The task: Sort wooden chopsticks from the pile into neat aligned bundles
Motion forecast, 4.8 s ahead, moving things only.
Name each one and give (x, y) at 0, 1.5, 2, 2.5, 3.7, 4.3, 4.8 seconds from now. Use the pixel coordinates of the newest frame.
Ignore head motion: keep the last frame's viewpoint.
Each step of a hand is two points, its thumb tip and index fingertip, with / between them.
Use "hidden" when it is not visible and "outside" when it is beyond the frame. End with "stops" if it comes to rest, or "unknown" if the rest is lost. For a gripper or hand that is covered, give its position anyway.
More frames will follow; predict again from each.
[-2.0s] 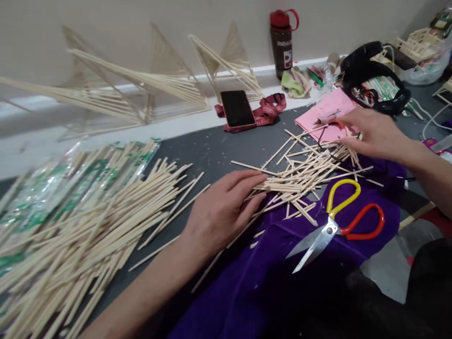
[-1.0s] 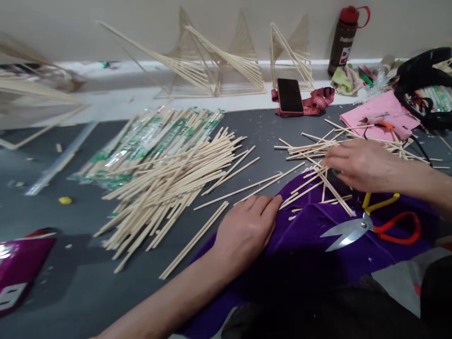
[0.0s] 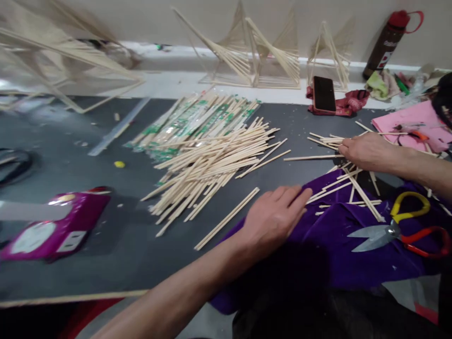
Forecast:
bundle of wooden chopsticks: hidden (322, 186) (312, 200) (323, 204) (318, 196) (310, 179) (316, 164)
pile of short wooden sticks: (367, 153) (379, 153) stops
left hand: (300, 206)/(305, 191) (309, 209)/(321, 209) (309, 202)/(303, 187) (307, 208)/(316, 206) (310, 206)/(311, 201) (311, 193)/(305, 166) (318, 184)/(316, 174)
right hand: (350, 152)/(346, 155) (352, 158)/(347, 158) (361, 172)/(359, 175) (354, 180)/(351, 180) (353, 165)/(351, 165) (357, 171)/(345, 168) (361, 156)/(357, 155)

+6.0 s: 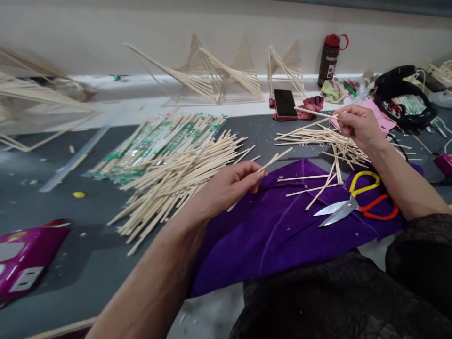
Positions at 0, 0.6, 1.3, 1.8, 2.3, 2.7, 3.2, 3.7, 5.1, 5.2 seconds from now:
bundle of wooden chopsticks: (265, 167) (317, 139) (310, 153) (314, 141) (299, 110) (306, 104) (309, 127) (301, 117) (295, 120) (295, 118)
left hand: (266, 174)/(263, 182) (313, 145)/(314, 148) (316, 151)/(322, 151) (317, 151)/(322, 147) (317, 112)/(314, 115) (308, 119)/(311, 119) (310, 136)/(310, 141) (317, 127)/(314, 135) (310, 120)/(312, 125) (309, 119)/(311, 124)
right hand: (336, 118)/(334, 118) (328, 131)/(321, 132) (352, 116)/(333, 123) (307, 188)/(294, 184) (327, 130)/(323, 130) (327, 123)/(321, 122) (325, 129)/(321, 131) (322, 123)/(317, 127) (330, 127)/(323, 127) (330, 125)/(319, 118)

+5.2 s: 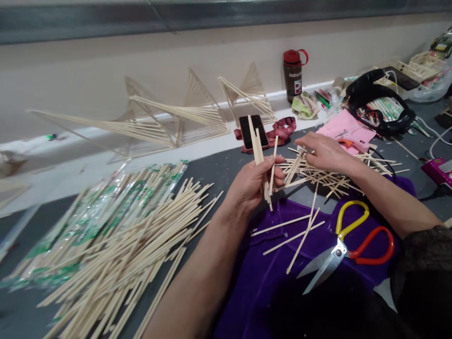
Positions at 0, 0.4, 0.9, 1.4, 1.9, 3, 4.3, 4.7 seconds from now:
bundle of wooden chopsticks: (261, 161) (267, 160) (259, 154) (241, 154) (216, 142) (270, 162) (276, 165) (275, 167)
single wooden chopstick: hidden hidden hidden hidden (309, 174) (287, 178) (286, 187) (286, 186)
left hand: (279, 158)/(283, 162) (291, 161)/(288, 166) (282, 153)/(280, 163) (256, 145)/(262, 152) (252, 137)/(251, 147) (299, 169)/(285, 179) (295, 175)/(286, 181) unknown
right hand: (306, 154)/(293, 145) (287, 166)/(274, 158) (297, 149)/(299, 155) (292, 163)/(280, 166) (292, 152)/(295, 159) (288, 162)/(300, 167) (294, 153)/(300, 159) (292, 152)/(300, 160)

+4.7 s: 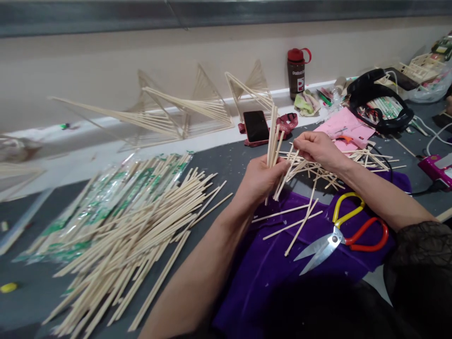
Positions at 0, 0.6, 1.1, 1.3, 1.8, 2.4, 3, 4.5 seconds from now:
bundle of wooden chopsticks: (276, 156) (275, 158) (281, 158) (282, 159) (273, 155) (279, 157) (277, 159) (245, 148)
single wooden chopstick: (285, 175) (290, 175) (297, 177) (298, 177) (295, 173) (294, 166) (292, 166) (266, 151)
right hand: (293, 143)/(300, 151) (297, 149)/(297, 153) (299, 147)/(299, 153) (299, 147)/(299, 152) (296, 145)/(299, 149) (304, 129)/(308, 133) (296, 138)/(298, 139) (294, 145)/(297, 151)

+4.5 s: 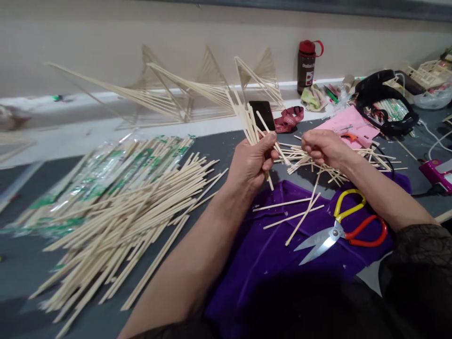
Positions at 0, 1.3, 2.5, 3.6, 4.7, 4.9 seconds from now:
bundle of wooden chopsticks: (253, 135) (245, 134) (245, 129) (263, 141) (257, 137) (255, 136)
single wooden chopstick: (273, 139) (287, 122) (280, 129) (281, 138) (278, 145) (278, 146)
left hand: (282, 131)/(273, 137) (276, 131)/(271, 128) (280, 133)/(275, 133) (286, 139)/(286, 142) (291, 142)/(282, 141) (291, 144)/(282, 143)
right hand: (301, 137)/(304, 143) (290, 149)/(295, 154) (292, 147)/(296, 153) (294, 157)/(299, 164) (294, 164)/(295, 166) (295, 165)/(295, 167)

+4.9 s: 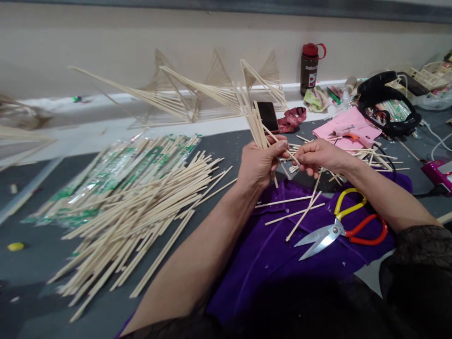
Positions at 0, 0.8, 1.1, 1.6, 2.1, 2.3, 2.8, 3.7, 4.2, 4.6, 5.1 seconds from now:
bundle of wooden chopsticks: (258, 135) (256, 128) (265, 129) (281, 116) (226, 131) (221, 115) (144, 164) hidden hidden hidden hidden
single wooden chopstick: (280, 145) (281, 142) (287, 146) (294, 135) (272, 143) (271, 133) hidden hidden hidden hidden hidden
small bunch of wooden sticks: hidden hidden hidden hidden hidden hidden (290, 149) (290, 149) (303, 145) (311, 132) (331, 101)
left hand: (293, 142)/(284, 141) (288, 141)/(285, 135) (290, 144)/(292, 137) (299, 150)/(310, 141) (291, 166)/(299, 154) (285, 128)/(289, 121) (169, 176)/(157, 178) (278, 158)/(289, 141) (281, 160)/(280, 161) unknown
right hand: (296, 163)/(296, 166) (299, 158)/(296, 157) (296, 167)/(300, 166) (292, 172)/(297, 173) (291, 184)/(294, 186) (294, 172)/(290, 177) (313, 137)/(316, 138) (313, 147)/(311, 142) (313, 146)/(310, 141) (315, 147)/(312, 143) (318, 137)/(315, 134)

